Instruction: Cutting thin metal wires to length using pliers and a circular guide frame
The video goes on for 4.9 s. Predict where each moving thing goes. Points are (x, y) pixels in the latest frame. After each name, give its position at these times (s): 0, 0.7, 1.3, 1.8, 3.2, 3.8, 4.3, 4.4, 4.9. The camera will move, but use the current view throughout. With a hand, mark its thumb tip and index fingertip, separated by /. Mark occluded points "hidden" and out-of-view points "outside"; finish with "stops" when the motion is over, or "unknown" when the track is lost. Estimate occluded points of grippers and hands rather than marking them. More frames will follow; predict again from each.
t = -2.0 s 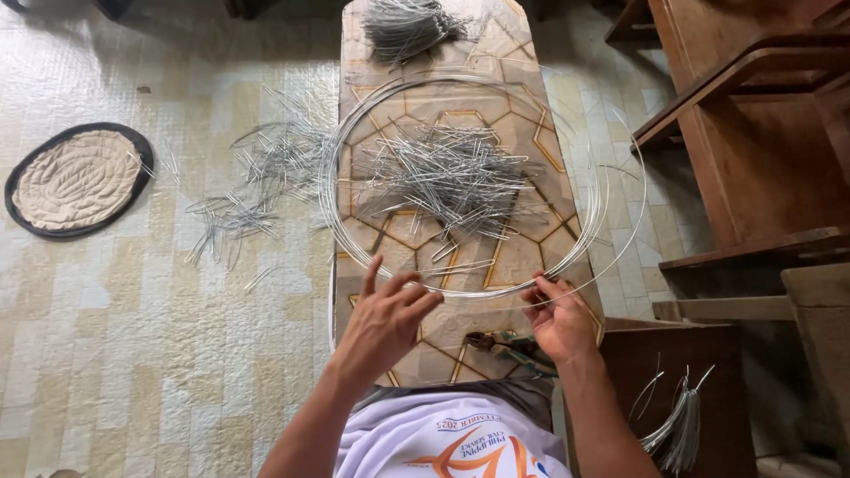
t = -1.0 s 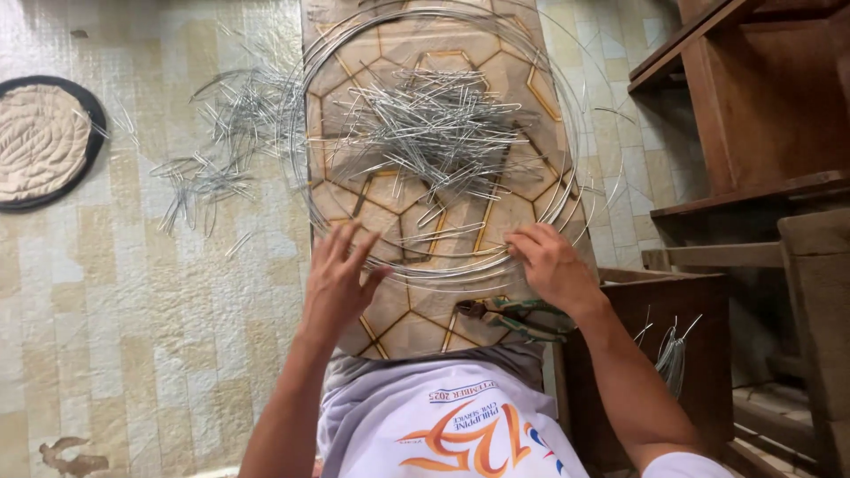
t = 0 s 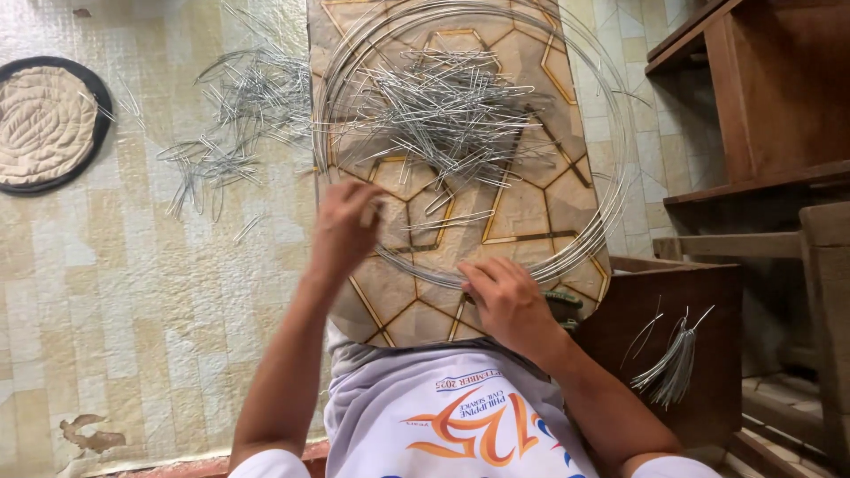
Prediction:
large coil of thin wire: (471, 143) (467, 137) (454, 144) stops
short curved wire piece: (452, 222) (426, 200) (419, 225) (421, 228) (424, 230) stops
left hand: (380, 208)/(385, 196) (417, 188)/(427, 182) (387, 203)/(395, 189) (394, 208)/(404, 197) (399, 205)/(406, 204) (404, 210)/(416, 203) (399, 209)/(416, 207) stops
right hand: (461, 285)/(461, 269) (508, 264)/(511, 254) (469, 259)/(466, 252) (467, 261)/(464, 255) (459, 260)/(462, 247) stops

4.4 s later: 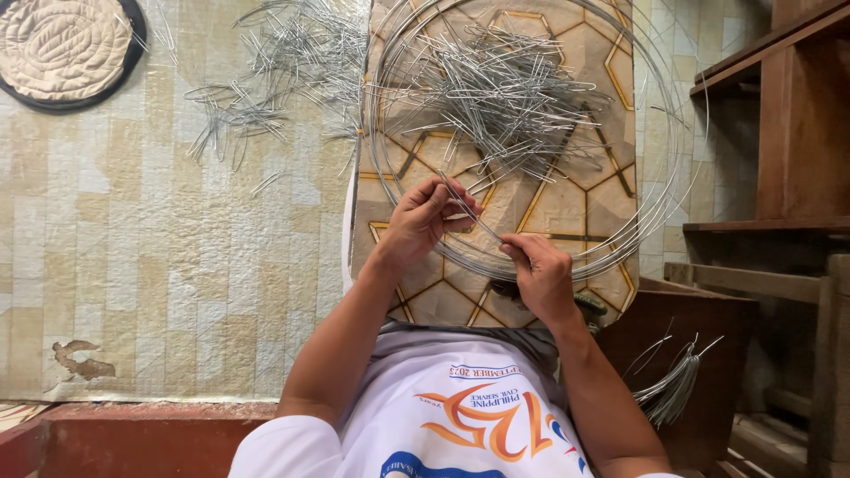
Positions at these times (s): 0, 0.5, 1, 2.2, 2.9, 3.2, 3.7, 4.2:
short curved wire piece: (471, 212) (473, 215) (472, 215) (470, 212) (475, 230) (466, 223) (471, 232) (472, 234)
left hand: (444, 187)/(462, 188) (447, 190)/(464, 191) (449, 194)/(464, 191) (446, 187)/(460, 188) (482, 240)/(461, 235) (463, 224)/(471, 215) (467, 231)/(474, 233) (464, 228)/(467, 231)

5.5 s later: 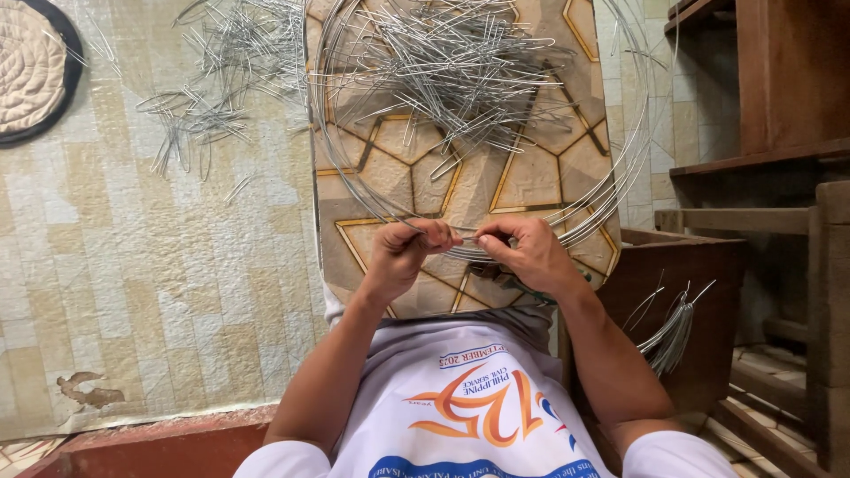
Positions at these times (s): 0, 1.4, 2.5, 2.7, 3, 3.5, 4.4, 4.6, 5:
short curved wire piece: (436, 231) (468, 195) (461, 191) stops
left hand: (440, 232)/(441, 241) (473, 202)/(472, 199) (515, 253)/(514, 248) (523, 275)/(527, 256) (523, 268)/(528, 255) (524, 267)/(524, 258) (588, 243)/(578, 240) (584, 246)/(577, 242) (601, 236)/(578, 243)
right hand: (481, 238)/(472, 236) (474, 242)/(470, 233) (521, 254)/(550, 240) (516, 256)/(557, 239) (521, 254)/(553, 241) (530, 253)/(547, 244) (530, 256)/(538, 250) stops

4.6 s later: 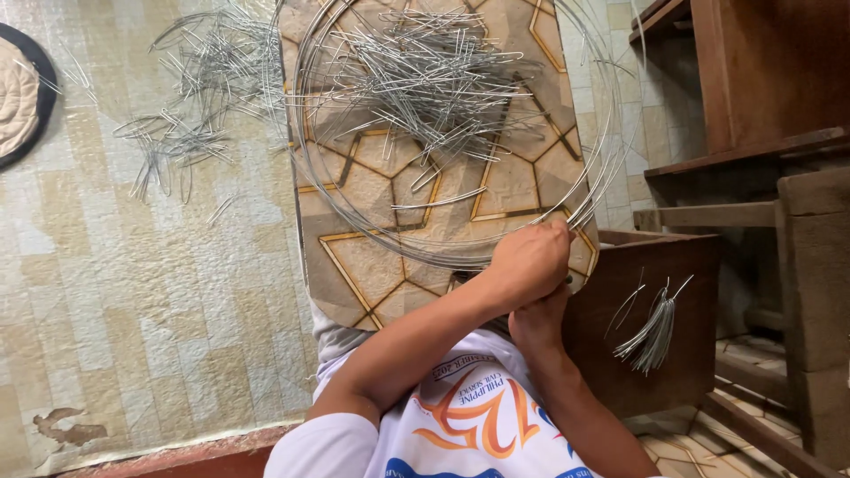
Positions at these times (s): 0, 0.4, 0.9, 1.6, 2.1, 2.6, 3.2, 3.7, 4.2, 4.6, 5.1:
left hand: (560, 250)/(554, 247) (575, 240)/(555, 247) (577, 232)/(556, 251) (514, 237)/(512, 232) (448, 247)/(449, 249) (441, 239)/(438, 242) (432, 251)/(421, 251) (426, 248)/(414, 250) (425, 253)/(416, 251) (428, 234)/(417, 237) (425, 240)/(411, 239)
right hand: (508, 262)/(516, 257) (510, 268)/(519, 261) (509, 272)/(519, 263) (519, 271)/(522, 263) (494, 238)/(493, 226) (477, 242)/(477, 227) (460, 246)/(462, 247) (458, 246)/(459, 249) (457, 246)/(458, 246) (464, 246)/(462, 226) (463, 245)/(459, 225)

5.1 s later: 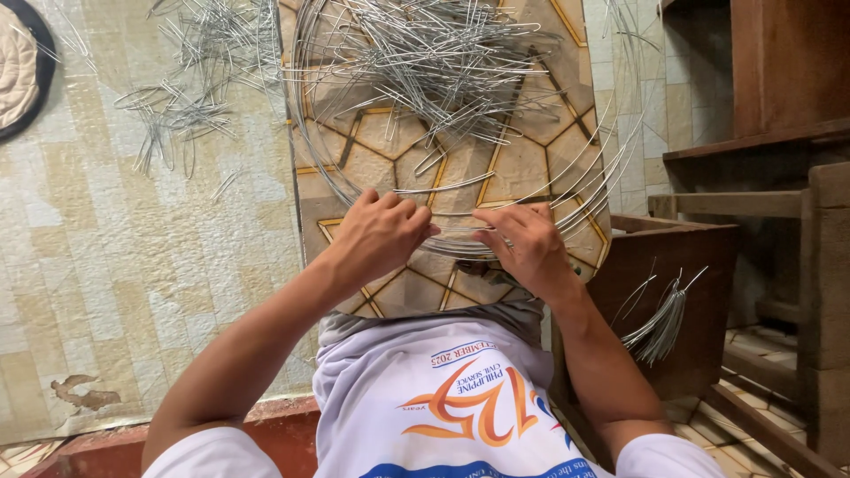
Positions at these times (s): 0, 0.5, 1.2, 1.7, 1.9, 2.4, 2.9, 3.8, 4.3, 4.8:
green-handled cutting pliers: (507, 275) (507, 275) (507, 275) (507, 275) (507, 275) (507, 275) (507, 275) (507, 275) (503, 280) (532, 281)
left hand: (433, 227)/(418, 225) (426, 235)/(407, 239) (427, 240)/(406, 243) (428, 236)/(405, 244) (428, 228)/(406, 234) (421, 227)/(403, 216) (414, 229)/(399, 228) (443, 215)/(437, 218) stops
right hand: (472, 234)/(470, 212) (473, 233)/(472, 229) (476, 234)/(456, 230) (479, 236)/(457, 237) (473, 238)/(457, 220) (481, 219)/(467, 216) (475, 224)/(463, 224) (498, 293)/(519, 269) (506, 301)/(524, 290) (527, 284)/(523, 279)

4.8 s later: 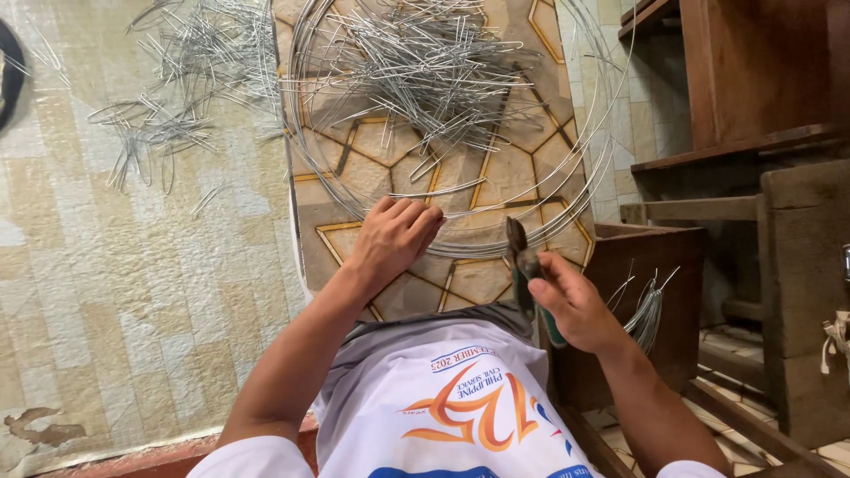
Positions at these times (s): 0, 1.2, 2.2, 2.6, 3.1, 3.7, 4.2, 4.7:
large coil of thin wire: (449, 108) (447, 108) (449, 104) (458, 98) (489, 88) (494, 95) (470, 102) (458, 108)
green-handled cutting pliers: (529, 276) (501, 264) (507, 261) (507, 264) (518, 269) (524, 273) (507, 263) (498, 262)
left hand: (438, 219)/(438, 215) (440, 223)/(440, 218) (451, 228)/(448, 232) (456, 236)/(452, 237) (477, 246)/(514, 219) (483, 251)/(525, 230) (464, 238)/(466, 227) (457, 239)/(454, 238)
right hand: (523, 280)/(518, 276) (493, 260)/(494, 270) (488, 308)/(497, 282) (484, 300)/(495, 296) (491, 294)/(505, 298) (493, 288)/(505, 294) stops

